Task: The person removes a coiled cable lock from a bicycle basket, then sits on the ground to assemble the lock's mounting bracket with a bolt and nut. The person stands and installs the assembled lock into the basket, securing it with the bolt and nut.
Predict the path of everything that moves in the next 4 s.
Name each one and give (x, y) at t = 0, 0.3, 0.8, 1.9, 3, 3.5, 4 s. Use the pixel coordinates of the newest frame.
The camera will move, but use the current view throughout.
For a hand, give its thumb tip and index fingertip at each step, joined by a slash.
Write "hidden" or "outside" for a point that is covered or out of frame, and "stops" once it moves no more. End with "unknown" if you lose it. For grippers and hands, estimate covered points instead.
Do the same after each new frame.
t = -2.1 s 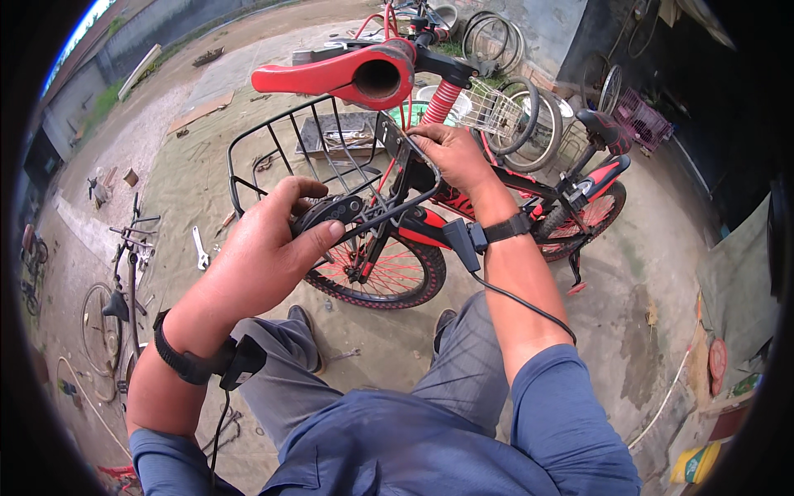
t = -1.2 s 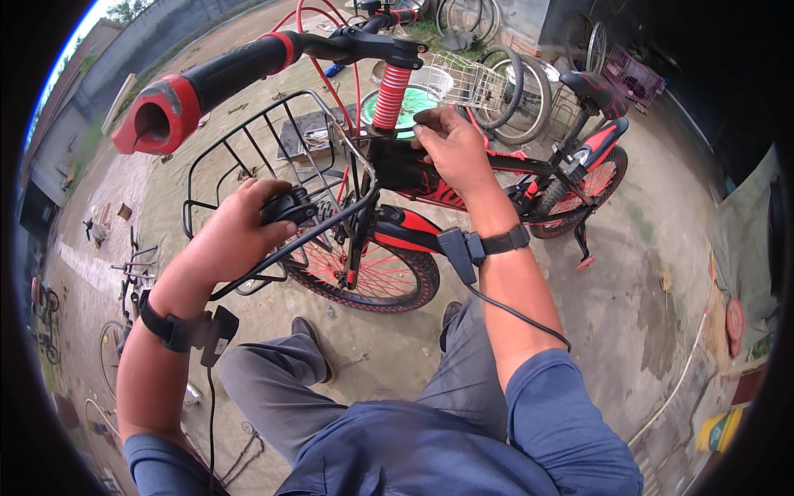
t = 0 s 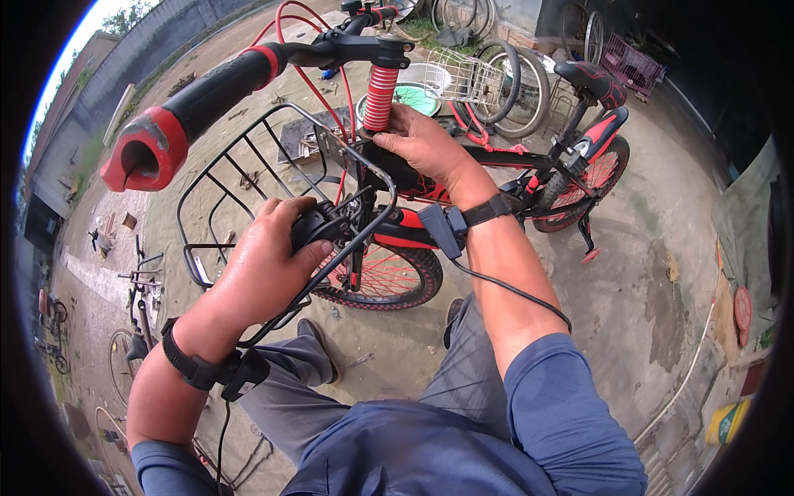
black folding hex key multi-tool: (316, 227) (294, 206) (264, 189) (277, 179) stops
left hand: (323, 246)/(310, 205) (299, 225)/(291, 189) (268, 210)/(268, 175) (281, 200)/(276, 161) (281, 186)/(277, 153) (283, 173)/(283, 156) (290, 172)/(284, 171)
right hand: (370, 137)/(367, 114) (371, 139)/(368, 114) (372, 142)/(369, 116) (371, 136)/(377, 102) (349, 145)/(341, 138) stops

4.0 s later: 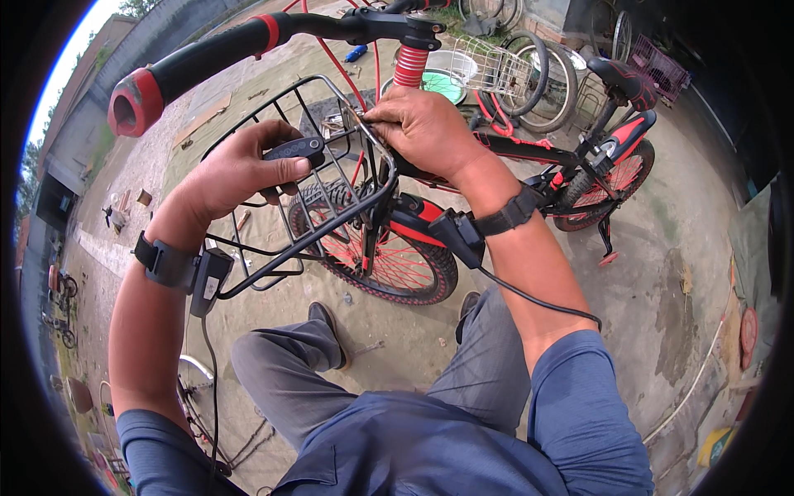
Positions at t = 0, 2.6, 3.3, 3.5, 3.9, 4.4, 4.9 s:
black folding hex key multi-tool: (294, 154) (300, 154) (301, 146) (306, 147) (312, 143) (317, 136) (320, 135)
left hand: (310, 153)/(303, 152) (325, 151)/(316, 152) (337, 159)/(310, 151) (335, 170)/(313, 147) (325, 159)/(318, 145) (328, 152)/(315, 146) (328, 149)/(309, 142)

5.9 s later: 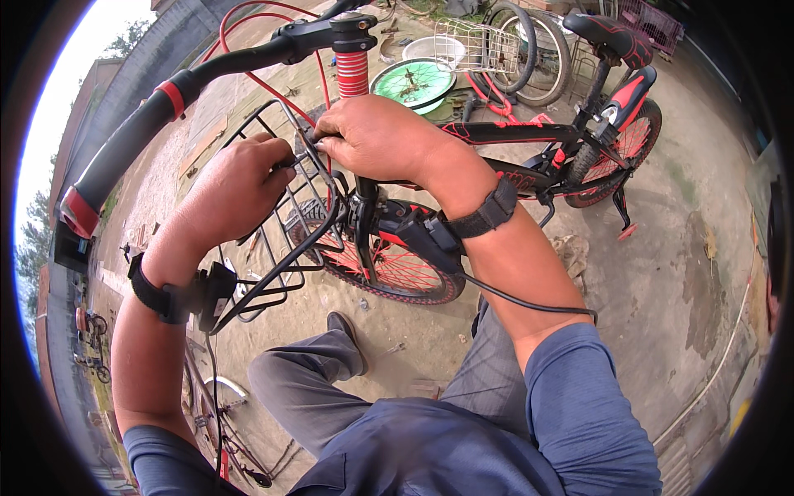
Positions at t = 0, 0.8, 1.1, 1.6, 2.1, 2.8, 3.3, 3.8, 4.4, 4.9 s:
black folding hex key multi-tool: (283, 165) (282, 166) (282, 166) (282, 166) (282, 164) (282, 166) (283, 165) (282, 167) (281, 167) (254, 222)

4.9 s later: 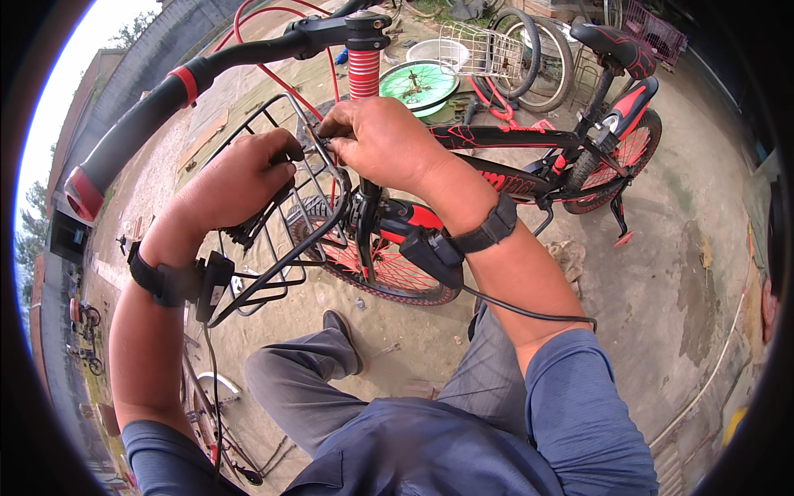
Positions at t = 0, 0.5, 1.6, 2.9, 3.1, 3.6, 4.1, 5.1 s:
black folding hex key multi-tool: (258, 216) (270, 215) (229, 318) (280, 395) (285, 401) (281, 402) (285, 386) (285, 372)
small silver bolt: hidden hidden (343, 209) (302, 320) (310, 319) (296, 319) (319, 333) (364, 299)
left hand: (292, 168)/(292, 157) (316, 157)/(304, 152) (275, 240)/(266, 236) (298, 337)/(288, 327) (294, 334)/(286, 320) (289, 334)/(282, 318) (314, 345)/(302, 333) (322, 346)/(301, 317)
right hand: (331, 144)/(324, 134) (333, 144)/(328, 136) (356, 223)/(346, 190) (316, 331)/(313, 311) (307, 311)/(327, 304) (293, 340)/(308, 303) (323, 338)/(334, 320) (373, 288)/(358, 297)

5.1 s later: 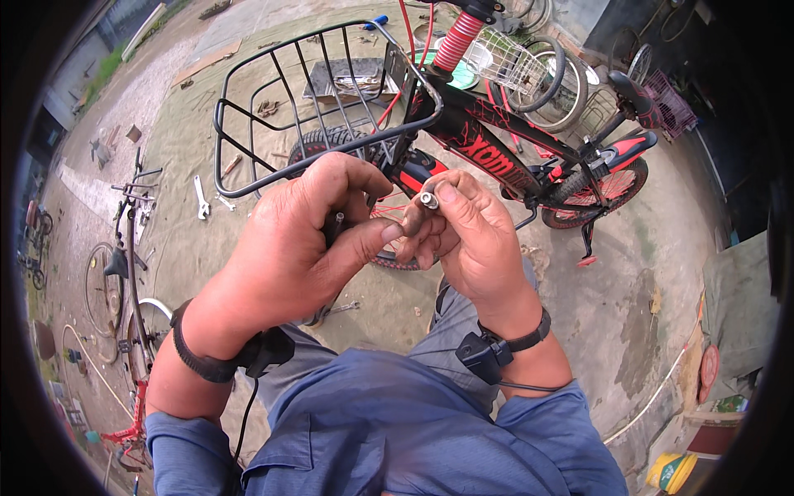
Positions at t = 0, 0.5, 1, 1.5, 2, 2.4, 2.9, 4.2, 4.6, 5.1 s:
black folding hex key multi-tool: (330, 254) (376, 240) (373, 171) (310, 73) (324, 65) (339, 59) (349, 60) (339, 65) (324, 100) (327, 103)
left hand: (388, 228)/(375, 194) (420, 155)/(407, 147) (437, 127)/(406, 100) (338, 54)/(326, 59) (324, 84)/(322, 59) (333, 75)/(336, 50) (329, 56)/(341, 43) (345, 81)/(332, 63) (363, 75)/(349, 83) (373, 63)/(364, 56)
right hand: (442, 190)/(421, 198) (380, 256)/(361, 236) (376, 198)/(356, 198) (443, 68)/(430, 59) (404, 63)/(395, 51) (398, 61)/(390, 58) stops

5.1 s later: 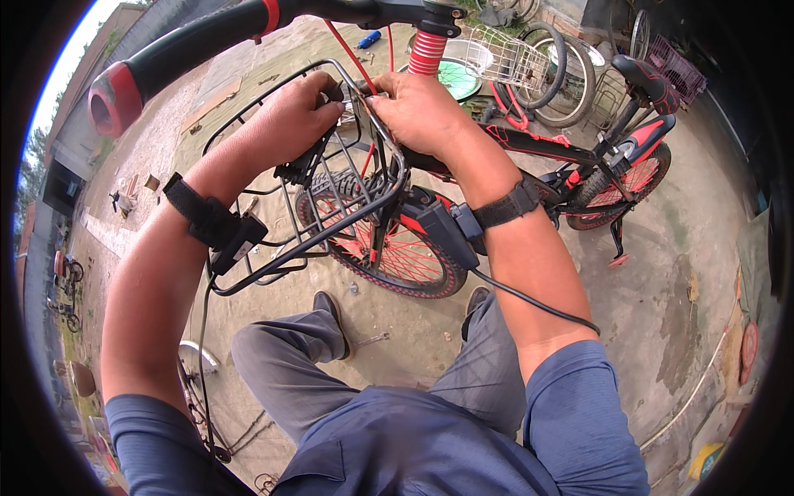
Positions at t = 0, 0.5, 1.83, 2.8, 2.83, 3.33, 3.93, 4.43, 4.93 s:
black folding hex key multi-tool: (304, 161) (323, 160) (251, 141) (299, 118) (300, 118) (303, 121) (291, 145) (286, 133) (292, 116)
left hand: (341, 108)/(333, 100) (352, 106)/(343, 101) (282, 110)/(288, 93) (311, 139)/(296, 123) (312, 138)/(296, 122) (314, 141)/(299, 106) (313, 103)/(317, 125) (311, 119)/(305, 100) (287, 120)/(291, 98)

